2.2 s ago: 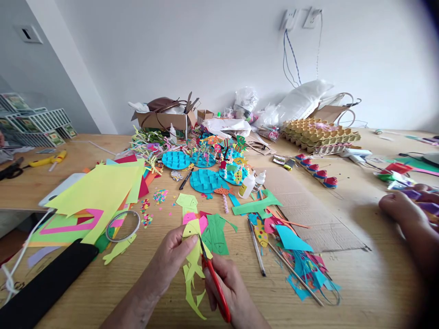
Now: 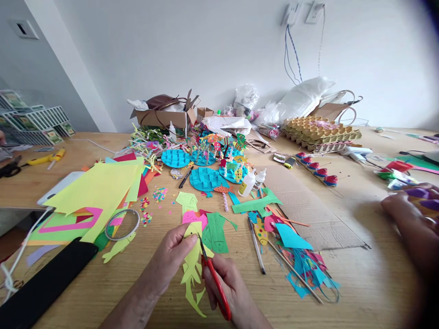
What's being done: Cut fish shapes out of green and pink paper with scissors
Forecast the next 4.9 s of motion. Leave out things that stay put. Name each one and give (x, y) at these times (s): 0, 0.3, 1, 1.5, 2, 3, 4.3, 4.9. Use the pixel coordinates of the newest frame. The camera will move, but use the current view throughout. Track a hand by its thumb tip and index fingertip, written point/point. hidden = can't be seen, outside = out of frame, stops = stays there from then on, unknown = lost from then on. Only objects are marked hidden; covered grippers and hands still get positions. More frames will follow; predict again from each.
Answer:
yellow paper fish: (193, 251) (192, 252) (190, 252) (190, 254) (190, 257) (190, 260) (187, 264) (185, 265)
left hand: (202, 234)/(200, 244) (201, 236)/(199, 245) (201, 234)/(199, 245) (197, 234)/(194, 248) (199, 237)/(196, 251) (201, 237)/(200, 250) (200, 239)/(197, 254) (198, 240)/(196, 255)

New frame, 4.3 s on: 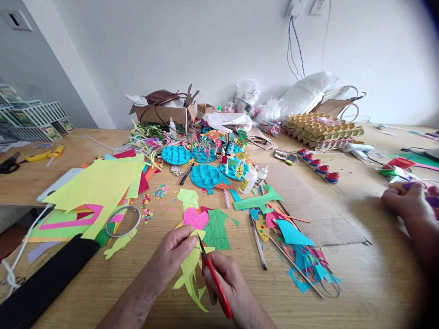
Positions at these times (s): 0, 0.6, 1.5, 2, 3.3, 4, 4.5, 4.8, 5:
red-handled scissors: (214, 276) (213, 275) (213, 276) (212, 277) (210, 286) (205, 298) (218, 286) (222, 273) (224, 269)
yellow paper fish: (190, 260) (187, 262) (187, 265) (184, 266) hidden (153, 286) (156, 287) (136, 262) (120, 245)
right hand: (201, 264)/(209, 284) (200, 266)/(211, 286) (202, 265)/(210, 287) (200, 269)/(210, 289) (196, 277)/(212, 295) (188, 292)/(206, 306) (203, 278)/(214, 294) (214, 283)/(218, 280) (216, 278)/(218, 273)

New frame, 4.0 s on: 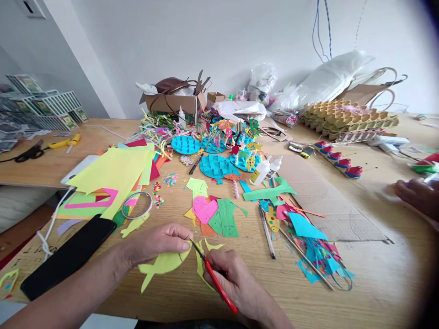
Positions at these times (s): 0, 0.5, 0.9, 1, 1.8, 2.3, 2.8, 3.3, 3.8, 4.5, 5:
red-handled scissors: (214, 278) (228, 269) (230, 258) (232, 254) (154, 208) (139, 209) (140, 208) (140, 200) (139, 209) (218, 216) (258, 266)
yellow paper fish: (167, 262) (168, 265) (149, 241) (134, 226) (141, 225) (136, 227) (134, 226) (138, 221) (134, 223) (131, 227) (131, 227)
left hand: (194, 248)/(180, 252) (184, 248)/(176, 255) (160, 226)/(161, 221) (143, 214)/(142, 214) (139, 222)/(147, 226) (130, 234)/(140, 232) (128, 231)/(134, 235) (130, 227)/(139, 229) (120, 235)/(135, 231) (148, 293)/(160, 285) (161, 268)/(164, 279)
right hand: (199, 271)/(215, 285) (213, 260)/(223, 276) (222, 266)/(226, 263) (225, 262)/(226, 257) (163, 212)/(156, 206) (150, 208)/(142, 204) (147, 212)/(140, 206) (146, 206)/(142, 202) (147, 211)/(139, 207) (212, 219)/(212, 220) (256, 265)/(256, 271)

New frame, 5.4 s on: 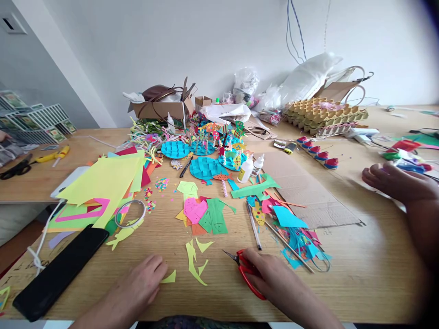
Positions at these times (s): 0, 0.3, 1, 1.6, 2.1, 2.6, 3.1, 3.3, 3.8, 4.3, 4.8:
curved yellow paper offcut: (169, 278) (171, 274) (193, 256) hidden hidden hidden hidden hidden hidden hidden hidden
long jagged yellow paper scrap: (193, 264) (193, 264) (193, 264) (200, 267) (205, 261) (210, 261) (200, 253) (207, 259) (212, 260) (205, 252) (211, 261)
left hand: (150, 280)/(162, 279) (155, 267)/(160, 278) (185, 256)/(200, 250) (191, 252)/(199, 256) (196, 259)/(208, 250) (196, 258)/(205, 257) (192, 243)/(196, 252) (194, 253)/(202, 252) (194, 251)/(203, 257) (189, 240)/(196, 247) (191, 253)/(201, 262)
right hand: (246, 267)/(244, 271) (248, 268)/(245, 272) (252, 278)/(250, 279) (250, 272)/(249, 275) (250, 274)/(249, 277) (252, 272)/(250, 276) (249, 270)/(249, 275) (250, 272)/(250, 276) (250, 272)/(250, 276) (250, 272)/(250, 275) (249, 272)/(246, 270)

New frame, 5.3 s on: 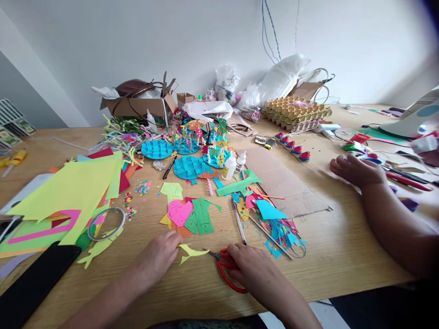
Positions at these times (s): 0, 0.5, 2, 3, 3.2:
long jagged yellow paper scrap: (193, 252) (195, 242) (181, 239) (227, 218) (242, 205)
left hand: (174, 245)/(181, 253) (176, 235)/(183, 242) (167, 237)/(174, 242) (234, 214)/(234, 216) (250, 205)/(249, 205)
right hand: (235, 268)/(231, 264) (213, 261)/(214, 268) (189, 250)/(186, 256) (232, 211)/(233, 214) (244, 201)/(245, 204)

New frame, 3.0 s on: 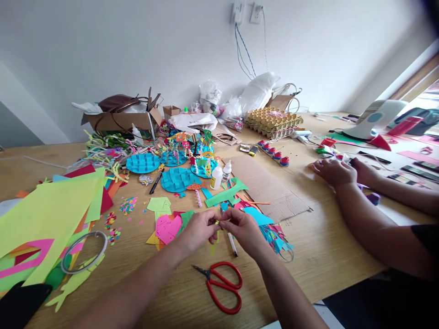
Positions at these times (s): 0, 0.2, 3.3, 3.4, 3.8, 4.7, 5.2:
long jagged yellow paper scrap: (216, 230) (230, 215) hidden hidden hidden hidden hidden
left hand: (222, 225)/(223, 227) (237, 214)/(237, 215) unknown
right hand: (220, 222)/(221, 225) (232, 211)/(233, 214) (172, 248)/(170, 251) (174, 251)/(171, 253) (196, 260)/(192, 265) (201, 233)/(199, 221) (198, 231)/(196, 221)

